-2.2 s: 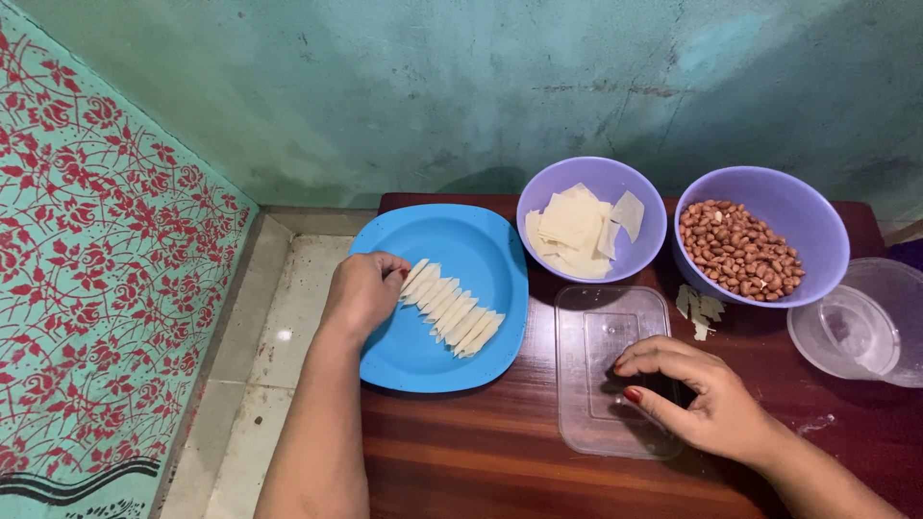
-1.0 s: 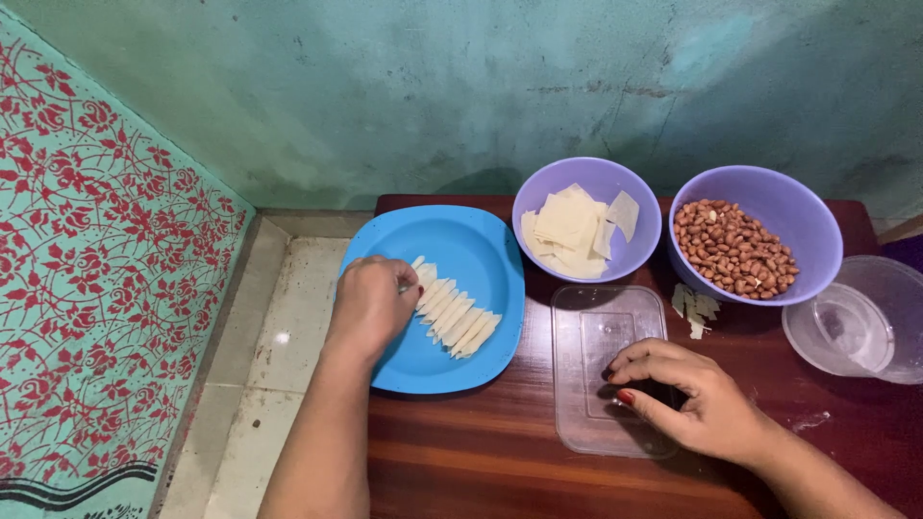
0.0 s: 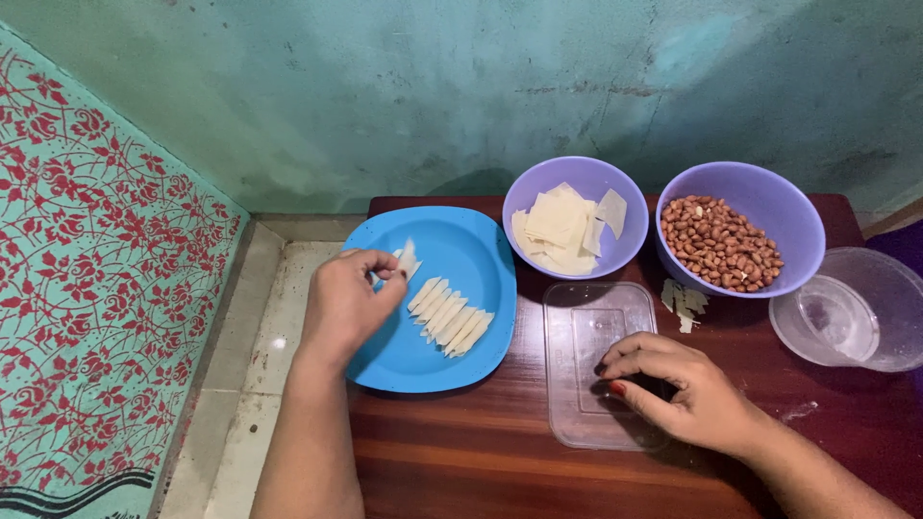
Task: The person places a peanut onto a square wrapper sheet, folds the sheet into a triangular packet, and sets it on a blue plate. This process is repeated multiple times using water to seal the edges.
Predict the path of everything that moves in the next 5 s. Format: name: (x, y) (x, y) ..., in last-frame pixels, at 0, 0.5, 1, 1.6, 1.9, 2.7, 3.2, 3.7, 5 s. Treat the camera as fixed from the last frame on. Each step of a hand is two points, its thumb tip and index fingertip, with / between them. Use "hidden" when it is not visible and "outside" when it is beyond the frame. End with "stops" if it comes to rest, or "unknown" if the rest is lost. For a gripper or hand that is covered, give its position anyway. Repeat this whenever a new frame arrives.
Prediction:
square wrapper sheet with peanut: (387, 277) (612, 402) (599, 379) stops
pale wrapper sheet with peanut: (408, 264) (408, 264) (408, 264) (401, 278) (417, 271) (602, 407) stops
thin rolled wrapper: (397, 257) (397, 257) (397, 257) hidden hidden hidden (391, 259) (449, 299) (422, 294)
left hand: (398, 276)/(399, 273) (601, 405)/(591, 403) (378, 266)/(379, 259) (396, 282)/(404, 272) (418, 272)/(422, 264) (393, 282)/(412, 266) (383, 266)/(388, 259) (439, 311)/(448, 297) (582, 408)/(578, 401)

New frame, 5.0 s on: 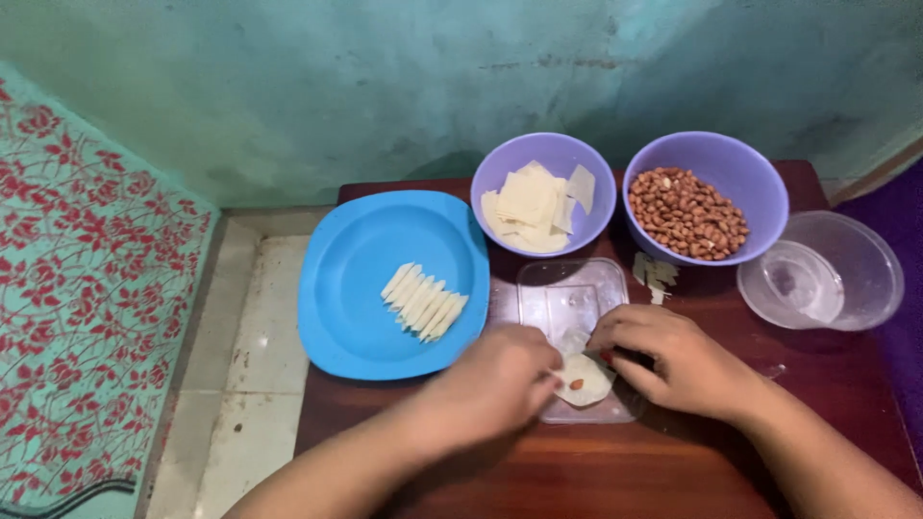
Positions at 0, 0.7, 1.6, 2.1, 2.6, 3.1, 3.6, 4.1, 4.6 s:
square wrapper sheet with peanut: (574, 343) (584, 334) (583, 297) stops
pale wrapper sheet with peanut: (583, 381) (586, 380) (578, 361) (572, 354) (575, 346) stops
left hand: (557, 384)/(554, 377) (561, 369)/(559, 375) (575, 402)/(567, 359) (557, 379)/(548, 390) (572, 371)/(558, 382) (575, 367)/(561, 376) (574, 372)/(568, 372) (573, 368)/(562, 375) (579, 375)/(574, 372)
right hand: (611, 356)/(590, 352) (596, 334)/(597, 322) (594, 360)/(582, 352) (571, 361)/(575, 362) (590, 359)/(588, 360) (596, 368)/(578, 363) (590, 378)/(580, 367) (589, 373)/(588, 371) (590, 367)/(596, 371)

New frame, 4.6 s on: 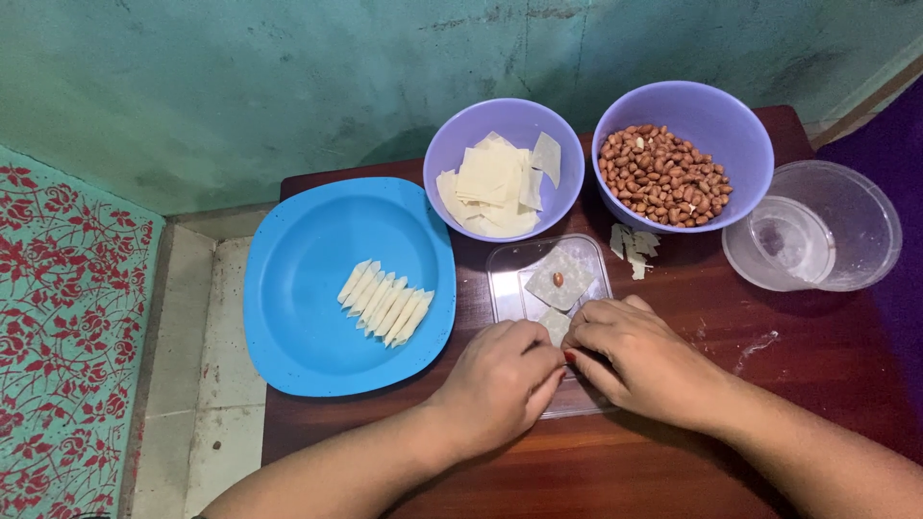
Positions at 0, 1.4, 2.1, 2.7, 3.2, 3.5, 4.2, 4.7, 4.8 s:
pale wrapper sheet with peanut: (557, 336) (562, 338) (564, 334) (568, 344) (566, 342) (565, 342) (572, 359) (579, 364) (579, 364)
left hand: (559, 370)/(553, 367) (560, 355)/(547, 360) (559, 364)/(558, 360) (558, 356)/(549, 357) (562, 365)/(555, 360) (560, 357)/(552, 356) (554, 358)/(556, 348) (555, 354)/(557, 355) (555, 353)/(554, 358)
right hand: (571, 357)/(578, 360) (572, 362)/(590, 362) (573, 355)/(576, 352) (574, 360)/(579, 351) (571, 365)/(578, 359) (570, 359)/(580, 357) (588, 361)/(571, 353) (611, 347)/(587, 352) (606, 350)/(583, 353)

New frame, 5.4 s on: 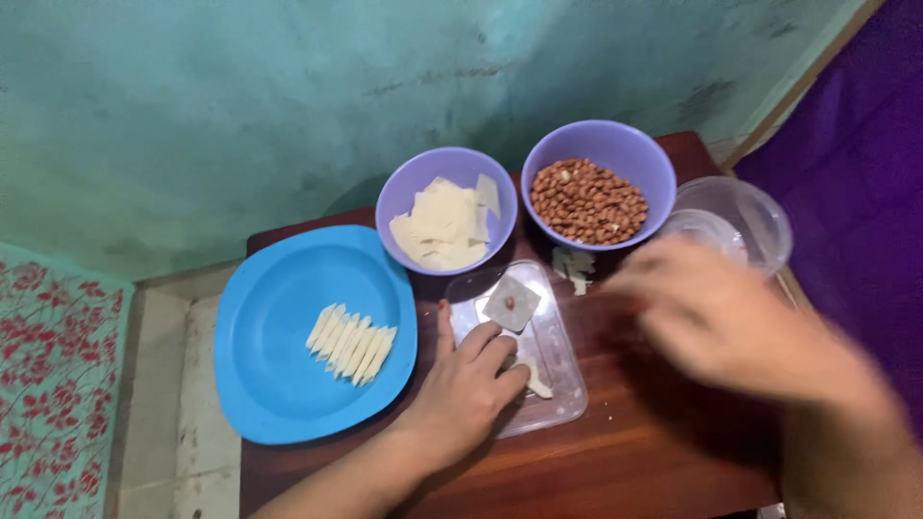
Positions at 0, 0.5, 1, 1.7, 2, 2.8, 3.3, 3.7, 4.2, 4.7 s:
right hand: (649, 309)/(606, 298) (705, 233)/(709, 280) (768, 219)/(716, 227) (569, 404)/(538, 335) (549, 430)/(524, 359) (544, 428)/(523, 344) (551, 429)/(525, 341) (542, 454)/(521, 355) (549, 458)/(523, 365) (552, 443)/(524, 353)

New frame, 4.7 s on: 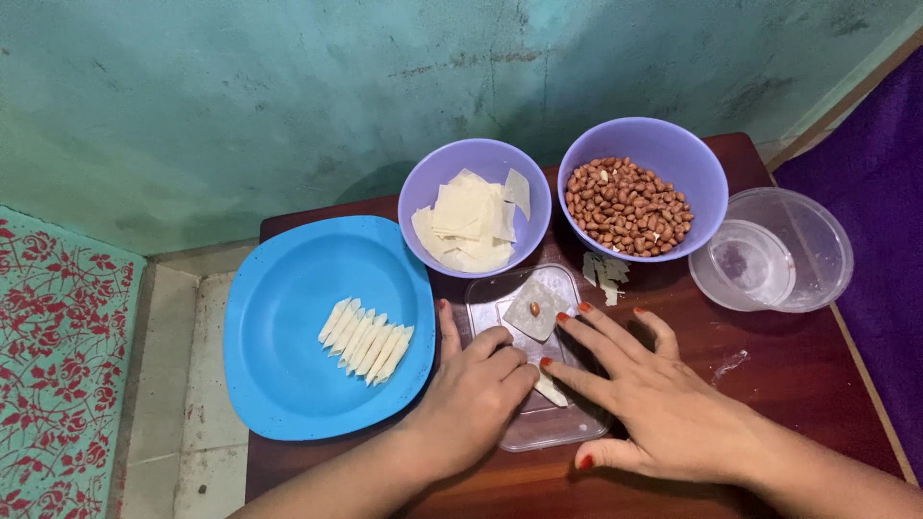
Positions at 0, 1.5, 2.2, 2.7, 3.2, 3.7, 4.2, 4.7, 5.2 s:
left hand: (521, 377)/(527, 375) (535, 391)/(527, 392) (533, 388)/(523, 392) (537, 381)/(526, 385) (540, 379)/(527, 383) (539, 380)/(526, 384) (539, 377)/(526, 380) (541, 387)/(537, 382) (538, 387)/(535, 386)
right hand: (570, 460)/(546, 363) (574, 424)/(551, 361) (548, 386)/(552, 382) (550, 382)/(549, 378) stops

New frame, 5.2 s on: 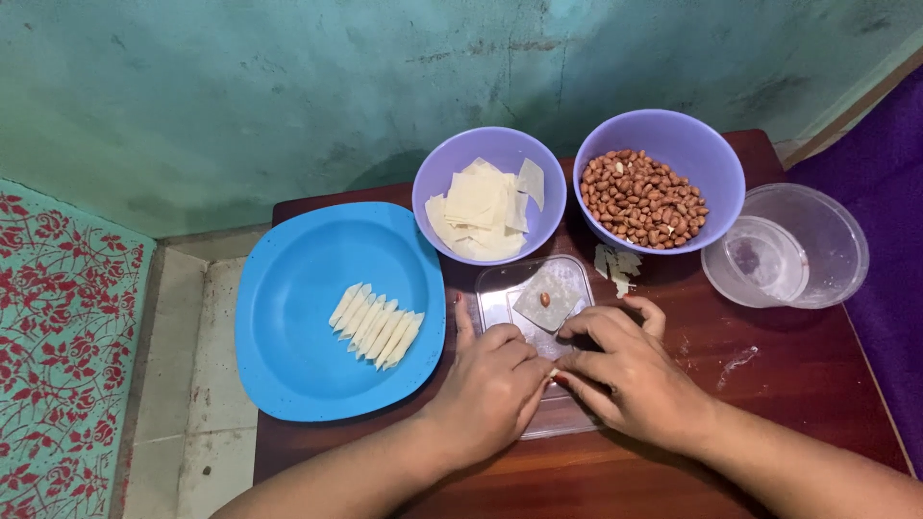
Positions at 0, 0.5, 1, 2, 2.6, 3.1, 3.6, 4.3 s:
pale wrapper sheet with peanut: (554, 372) (554, 369) (556, 364) (557, 372) (566, 366) (566, 402) (563, 399) (557, 399)
left hand: (546, 376)/(544, 376) (546, 374)/(542, 374) (544, 369)/(540, 368) (549, 377)/(534, 377) (550, 373)/(543, 372) (555, 419)/(557, 408) (557, 412)/(560, 400) (565, 412)/(569, 392)
right hand: (559, 377)/(559, 364) (558, 374)/(558, 364) (560, 374)/(560, 362) (560, 378)/(560, 372) (591, 400)/(571, 336) (574, 424)/(557, 359) (564, 407)/(551, 379) (574, 401)/(564, 390)

